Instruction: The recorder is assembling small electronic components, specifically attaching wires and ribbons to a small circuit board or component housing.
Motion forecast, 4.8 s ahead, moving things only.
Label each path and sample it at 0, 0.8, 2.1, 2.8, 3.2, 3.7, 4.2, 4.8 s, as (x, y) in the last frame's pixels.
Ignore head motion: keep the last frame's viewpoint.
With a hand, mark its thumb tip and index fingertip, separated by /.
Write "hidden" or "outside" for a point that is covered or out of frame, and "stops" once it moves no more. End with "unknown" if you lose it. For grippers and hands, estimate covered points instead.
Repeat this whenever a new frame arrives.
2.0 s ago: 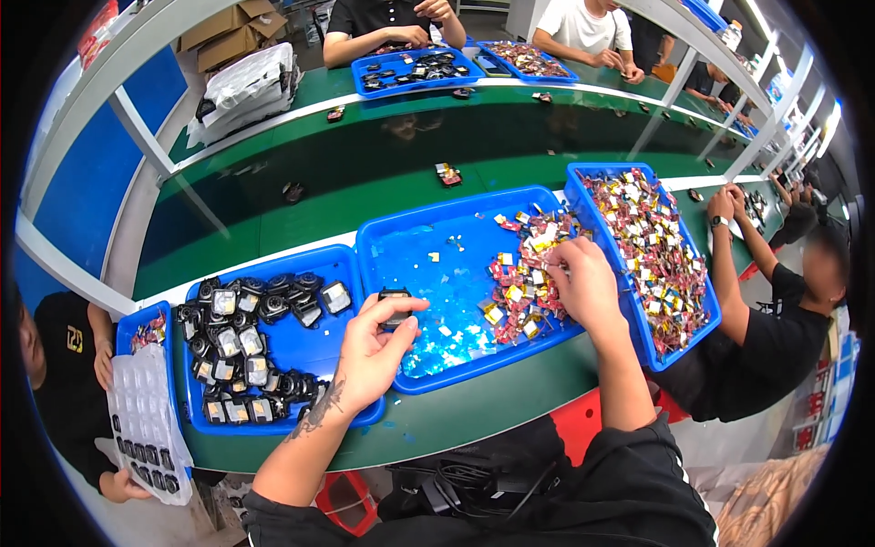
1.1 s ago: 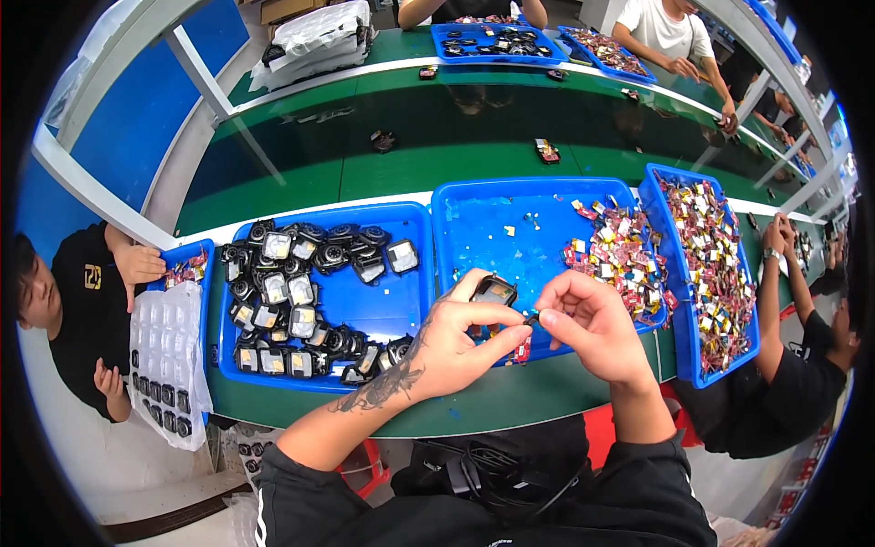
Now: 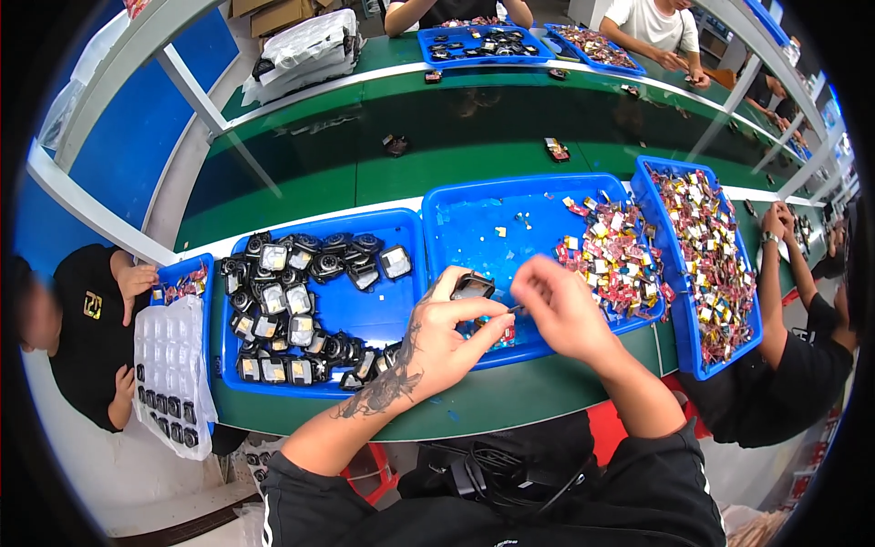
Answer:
black watch housing: (473, 289) (452, 284) (505, 285) (496, 285) (481, 285) (493, 306) (506, 317) (506, 308)
red circuit board with battery: (505, 332) (491, 324) (511, 322) (506, 316) (489, 313) (511, 330) (517, 349) (518, 346)
left hand: (505, 325)/(506, 312) (496, 305)/(499, 299) (494, 307)/(503, 270) (481, 289)/(484, 251) (478, 292)/(481, 248) (491, 319)/(516, 300) (505, 336)/(516, 320) (507, 329)/(518, 305)
right hand: (514, 298)/(512, 303) (513, 296)/(506, 276) (512, 302)/(515, 294) (522, 290)/(542, 273) (513, 323)/(515, 304) (527, 325)/(531, 312) (538, 325)/(537, 319) (522, 322)/(540, 299)

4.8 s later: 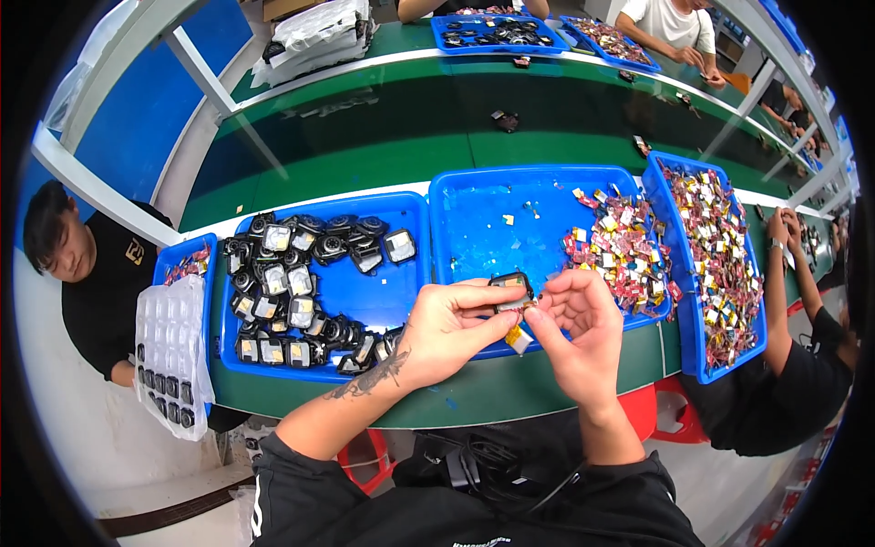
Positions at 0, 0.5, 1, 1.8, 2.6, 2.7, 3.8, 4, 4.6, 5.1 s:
black watch housing: (510, 291) (481, 297) (502, 126) (560, 102) stops
red circuit board with battery: (521, 332) (483, 339) (499, 124) (554, 98) stops
black watch housing: (399, 246) (399, 246) (399, 246) hidden (463, 261) (452, 263) (512, 283) (499, 284) (510, 288) (516, 293)
black watch back cover: hidden hidden hidden hidden hidden hidden (540, 251) (545, 269) (515, 286) (517, 291)
left hand: (511, 318)/(522, 294) (514, 310)/(514, 258) (490, 311)/(497, 291) (396, 234)/(398, 221) (458, 232)/(496, 239) (455, 236)/(491, 245) (491, 288)/(498, 256) (483, 287)/(498, 266) (501, 305)/(506, 270) (505, 309)/(508, 273)
right hand: (526, 311)/(545, 289) (520, 298)/(546, 253) (519, 151)/(530, 131) (576, 208)/(579, 200) (544, 266)/(539, 256) (547, 274)/(542, 262) (534, 277)/(550, 236) (541, 285)/(554, 255) (534, 298)/(538, 275) (530, 307)/(539, 279)

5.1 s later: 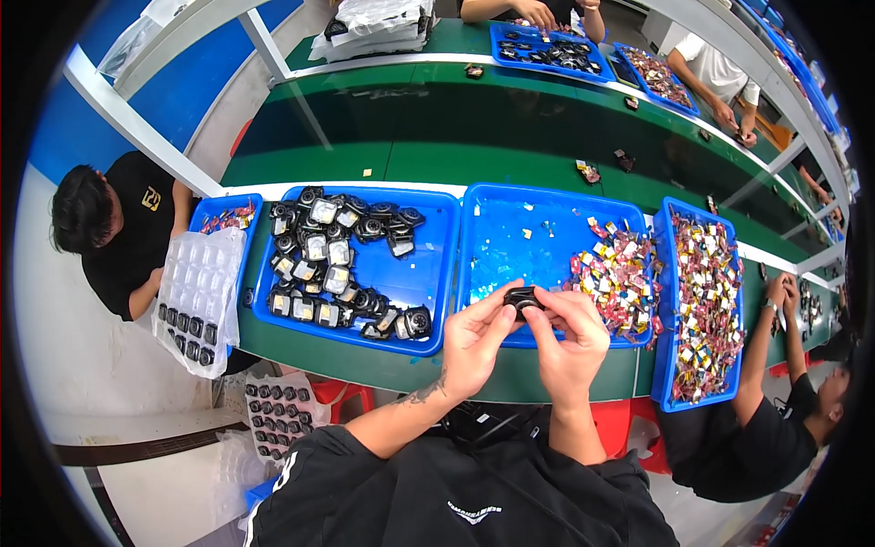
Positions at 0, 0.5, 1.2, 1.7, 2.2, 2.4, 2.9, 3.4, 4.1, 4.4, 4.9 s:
black watch housing: (520, 299) (521, 307) (538, 313) (523, 336) (510, 254) (498, 255) (492, 251) (483, 272) (495, 268) (488, 256) (496, 270)
black watch back cover: (521, 297) (523, 307) (538, 313) (523, 339) hidden hidden hidden hidden hidden hidden hidden
red circuit board with battery: hidden hidden hidden hidden hidden (577, 289) (619, 283) (580, 286) (512, 291) (519, 285) (502, 294)
left hand: (509, 309)/(517, 280) (508, 308)/(518, 294) (525, 311)/(526, 287) (507, 342)/(518, 331) (516, 251)/(518, 253) (510, 244)/(513, 246) (513, 269)/(522, 258) (502, 296)/(506, 284) (508, 276)/(516, 283) (487, 256)/(497, 230) (502, 272)/(502, 249)
right hand: (529, 312)/(540, 291) (523, 316)/(531, 297) (536, 328)/(545, 303) (531, 336)/(531, 315) (572, 283)/(583, 277) (568, 286)/(578, 279) (612, 273)/(611, 276) (512, 285)/(521, 282) (526, 282)/(522, 263) (530, 281)/(534, 270) (508, 288)/(507, 278)

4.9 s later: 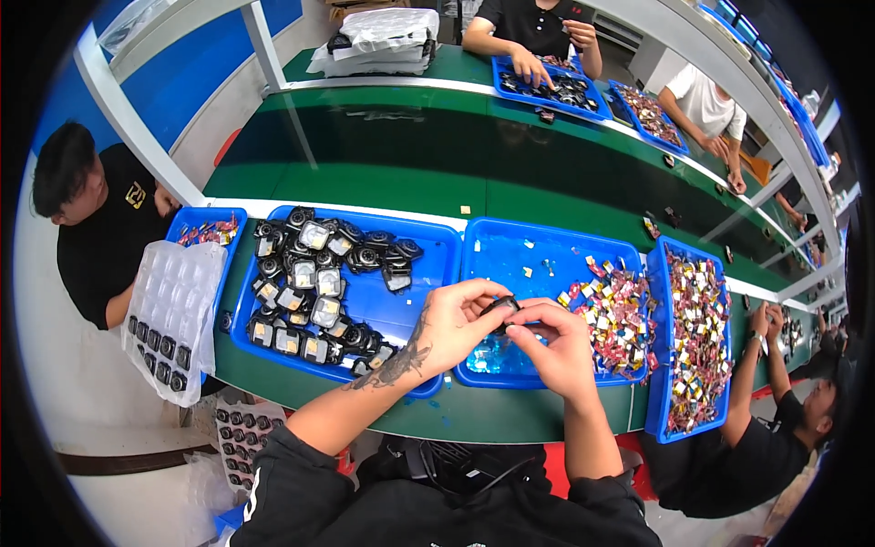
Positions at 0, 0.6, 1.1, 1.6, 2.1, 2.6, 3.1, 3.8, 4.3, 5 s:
black watch housing: (500, 309) (509, 307) (513, 301) (517, 304) (515, 309) (510, 297) (511, 294) (508, 326) (516, 347) (514, 318)
red circuit board with battery: (506, 334) (514, 345) (504, 340) (519, 344) (517, 347) (515, 334) (522, 329) (528, 358) (535, 341) (526, 333)
left hand: (507, 311)/(507, 288) (502, 310)/(515, 296) (500, 318)/(513, 290) (501, 322)/(515, 293) (504, 327)/(520, 300) (499, 310)/(511, 284) (500, 325)/(518, 299) (507, 342)/(523, 328) (519, 365)/(530, 355) (517, 347)/(524, 325)
right hand: (513, 328)/(511, 317) (520, 325)/(518, 315) (524, 320)/(526, 303) (521, 320)/(524, 314) (518, 323)/(528, 320) (540, 326)/(552, 307) (539, 329)/(543, 322) (541, 364)/(544, 353) (544, 349)/(551, 349) (532, 343)/(549, 335)

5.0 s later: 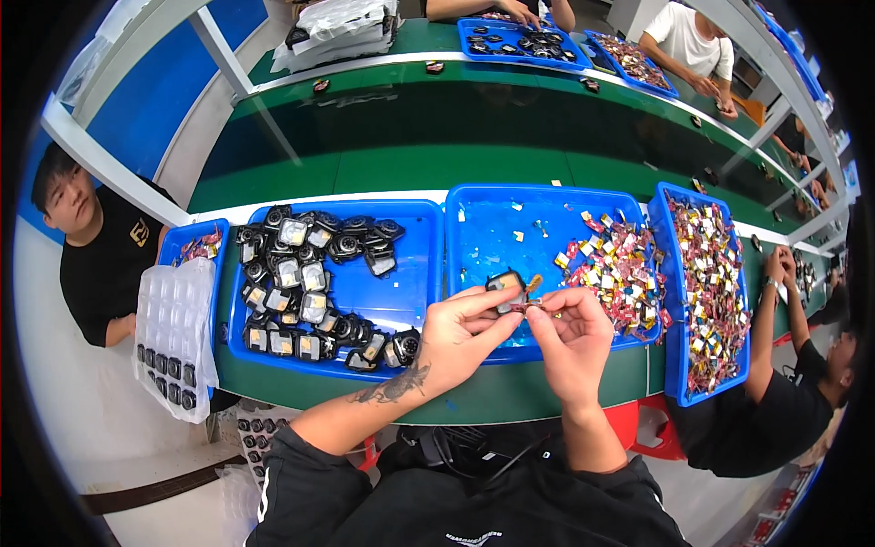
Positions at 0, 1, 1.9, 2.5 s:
black watch housing: (507, 287) (476, 295) (510, 262) (519, 157)
red circuit board with battery: (521, 302) (485, 296) (511, 256) (522, 151)
left hand: (513, 319)/(517, 294) (476, 311)/(460, 261) (500, 291)/(477, 248) (400, 252)/(398, 231)
right hand: (529, 313)/(546, 302) (487, 311)/(499, 275) (505, 260)/(504, 228) (544, 136)/(554, 125)

